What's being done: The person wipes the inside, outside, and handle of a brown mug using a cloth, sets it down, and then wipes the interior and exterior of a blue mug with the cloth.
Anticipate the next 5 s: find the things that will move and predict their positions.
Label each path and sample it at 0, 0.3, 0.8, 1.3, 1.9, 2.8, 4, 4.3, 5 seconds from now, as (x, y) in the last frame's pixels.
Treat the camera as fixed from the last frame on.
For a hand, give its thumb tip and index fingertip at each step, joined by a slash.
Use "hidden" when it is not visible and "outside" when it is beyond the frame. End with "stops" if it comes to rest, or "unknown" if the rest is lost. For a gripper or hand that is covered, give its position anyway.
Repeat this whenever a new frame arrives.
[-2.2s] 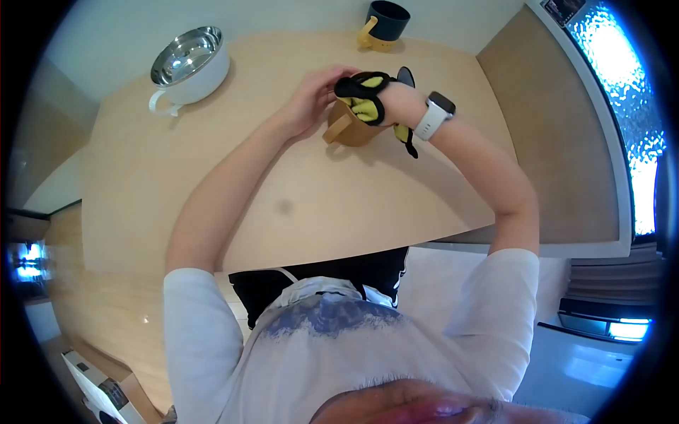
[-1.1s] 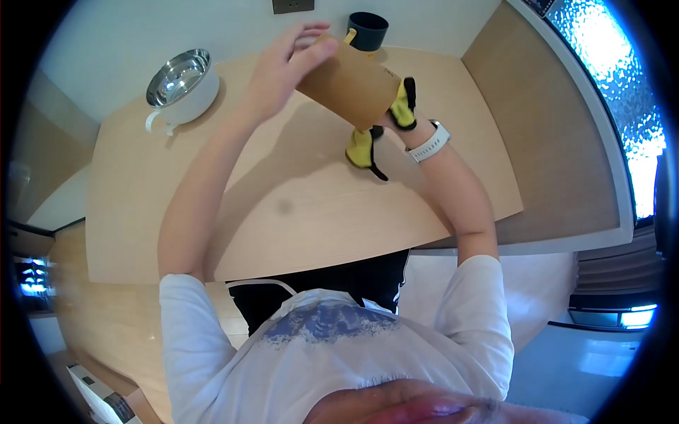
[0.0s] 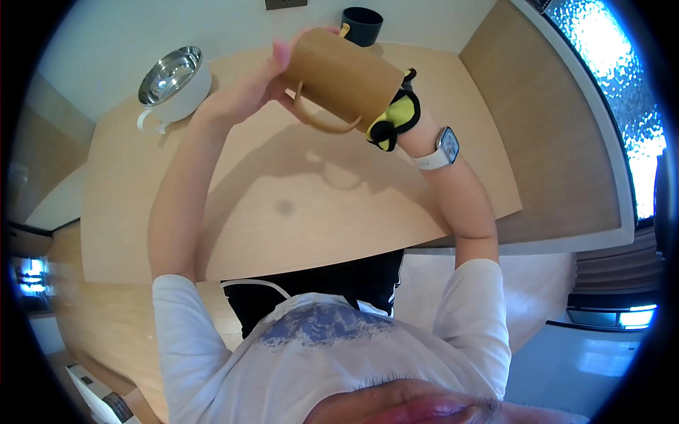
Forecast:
brown mug: (343, 78) (348, 85) (351, 79) (356, 72) (304, 71) (316, 56) (352, 104) stops
yellow-green and grey cloth: (395, 117) (400, 120) (398, 114) (399, 118) (356, 117) (393, 51) (382, 42) (354, 40) (377, 80)
left hand: (305, 60)/(332, 41) (342, 62)/(337, 47) (330, 67)/(324, 27) (342, 104)/(330, 28) (287, 101)/(279, 30) (333, 90)/(294, 47) (290, 47)/(293, 36) (246, 23)/(249, 11) (319, 73)/(319, 51)
right hand: (318, 81)/(303, 53) (349, 64)/(320, 55) (343, 69)/(307, 50) (324, 75)/(302, 64) (326, 67)/(307, 69) (422, 8)/(391, 8) (404, 39)/(389, 14) (398, 60)/(387, 34) (433, 91)/(424, 69)

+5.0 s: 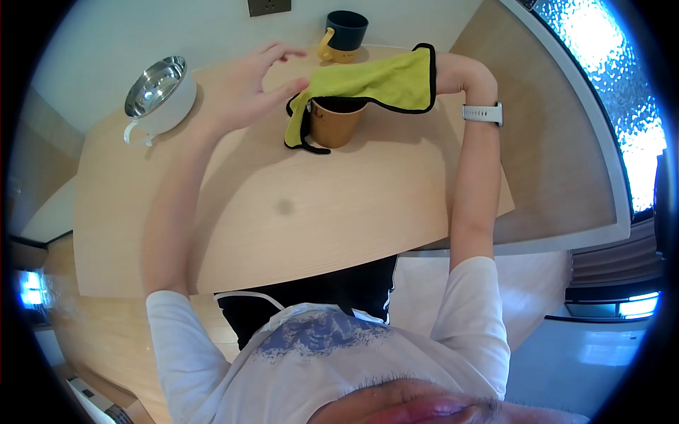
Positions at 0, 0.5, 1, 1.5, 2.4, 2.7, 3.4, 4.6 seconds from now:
yellow-green and grey cloth: (363, 85) (347, 88) (340, 82) (338, 83) (366, 93) (351, 102) (345, 109) (346, 130)
left hand: (302, 81)/(302, 58) (337, 101)/(340, 80) (341, 110)/(333, 97) (336, 117)/(334, 90) (313, 83)/(322, 76) (327, 131)/(332, 122) (313, 136)/(312, 137) (354, 138)/(341, 70)
right hand: (420, 94)/(411, 72) (388, 65)/(391, 56) (367, 118)/(365, 98) (379, 91)/(373, 86) (391, 62)/(379, 56) (398, 108)/(394, 105) (389, 126)/(387, 127) (343, 116)/(356, 116)

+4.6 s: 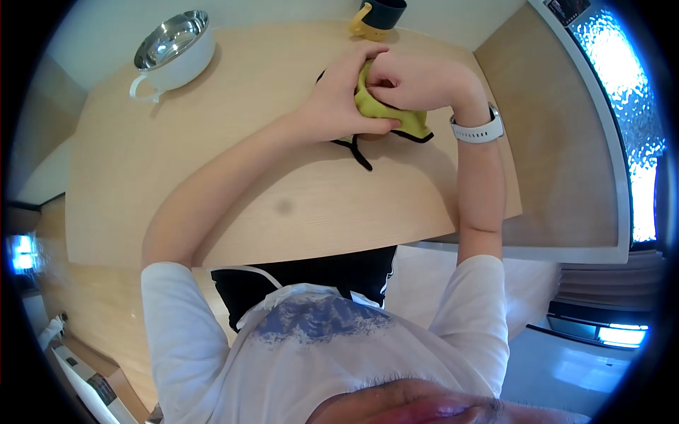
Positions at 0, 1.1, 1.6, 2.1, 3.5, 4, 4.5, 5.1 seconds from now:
brown mug: hidden (338, 81) outside outside (372, 32) (370, 47) (373, 46) (363, 62)
yellow-green and grey cloth: (382, 107) (370, 103) (433, 57) (430, 51) (408, 97) (408, 91) (419, 98) (405, 111)
left hand: (390, 117)/(387, 45) (312, 28)/(336, 42) outside outside (343, 81)/(349, 28) (330, 98)/(356, 54) (328, 91)/(335, 26) (324, 68)/(323, 63)
right hand: (381, 92)/(394, 95) (320, 111)/(309, 93) (362, 42)/(342, 18) (384, 43)/(362, 8) (377, 102)/(345, 94) (342, 76)/(308, 72) (340, 77)/(306, 79) (368, 117)/(363, 129)

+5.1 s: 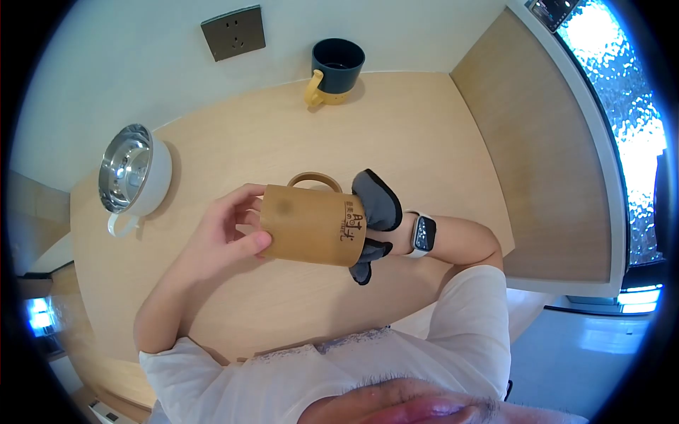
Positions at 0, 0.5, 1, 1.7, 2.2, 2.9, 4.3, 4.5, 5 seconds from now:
brown mug: (312, 225) (322, 235) (315, 232) (317, 233) (323, 242) (314, 235) (323, 234) (315, 218) (315, 226)
yellow-green and grey cloth: (375, 216) (380, 224) (377, 222) (378, 221) (384, 230) hidden (382, 218) (378, 218) (373, 216)
left hand: (274, 238)/(277, 196) (279, 256)/(294, 237) (292, 268)/(286, 191) (278, 255)/(279, 199) (289, 263)/(292, 213) (287, 262)/(283, 191) (287, 258)/(310, 263) (289, 262)/(298, 210) (289, 256)/(285, 192)
right hand: (337, 234)/(334, 246) (304, 222)/(299, 235) (311, 227)/(299, 236) (315, 231)/(291, 234) (311, 229)/(278, 236) unknown

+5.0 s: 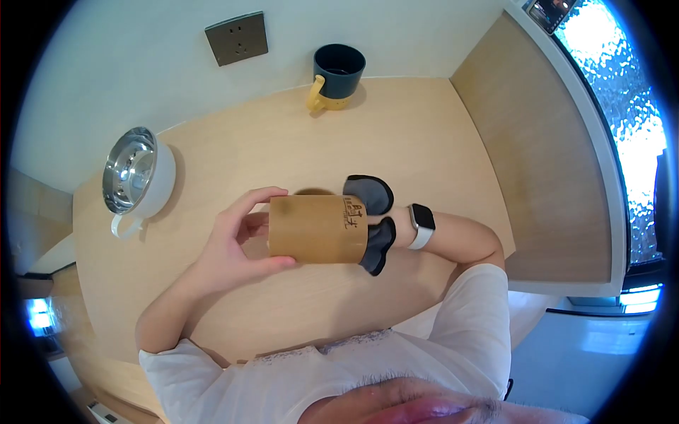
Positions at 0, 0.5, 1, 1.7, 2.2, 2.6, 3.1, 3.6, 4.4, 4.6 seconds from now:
brown mug: (317, 228) (317, 224) (326, 249) (324, 315) (324, 304) (370, 328) (347, 356) (343, 303) (359, 304) (341, 321)
yellow-green and grey cloth: (375, 218) (377, 222) (391, 232) (407, 264) (426, 304) (477, 276) (458, 288) (439, 300) hidden hidden
left hand: (292, 257)/(288, 195) (283, 255)/(275, 182) (282, 264)/(307, 250) (304, 312)/(254, 271) (283, 327)/(279, 220) (299, 315)/(332, 360) (306, 367)/(297, 318) (285, 343)/(253, 204) (273, 331)/(254, 233) (278, 351)/(270, 244)
right hand: (303, 229)/(270, 218) (302, 233)/(267, 211) (298, 221)/(270, 232) unknown

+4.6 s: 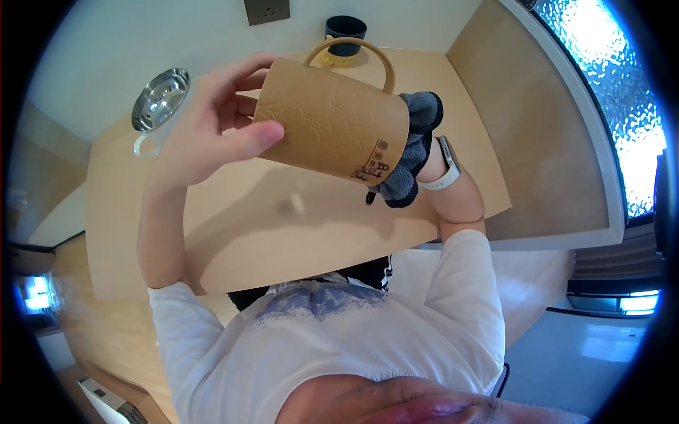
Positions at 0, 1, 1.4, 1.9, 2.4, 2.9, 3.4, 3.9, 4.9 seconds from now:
brown mug: (332, 122) (342, 119) (352, 129) (318, 109) (334, 108) (325, 115) (333, 182) (325, 185) (279, 149)
yellow-green and grey cloth: hidden hidden hidden (390, 129) (412, 111) (408, 129) (386, 190) (381, 190) (361, 156)
left hand: (280, 130)/(291, 63) (297, 165)/(300, 50) (281, 145)/(326, 102) (272, 103)/(280, 47) (284, 130)/(313, 93) (288, 147)/(297, 57) (308, 183)/(307, 139) (291, 200)/(302, 191) (287, 180)/(267, 126)

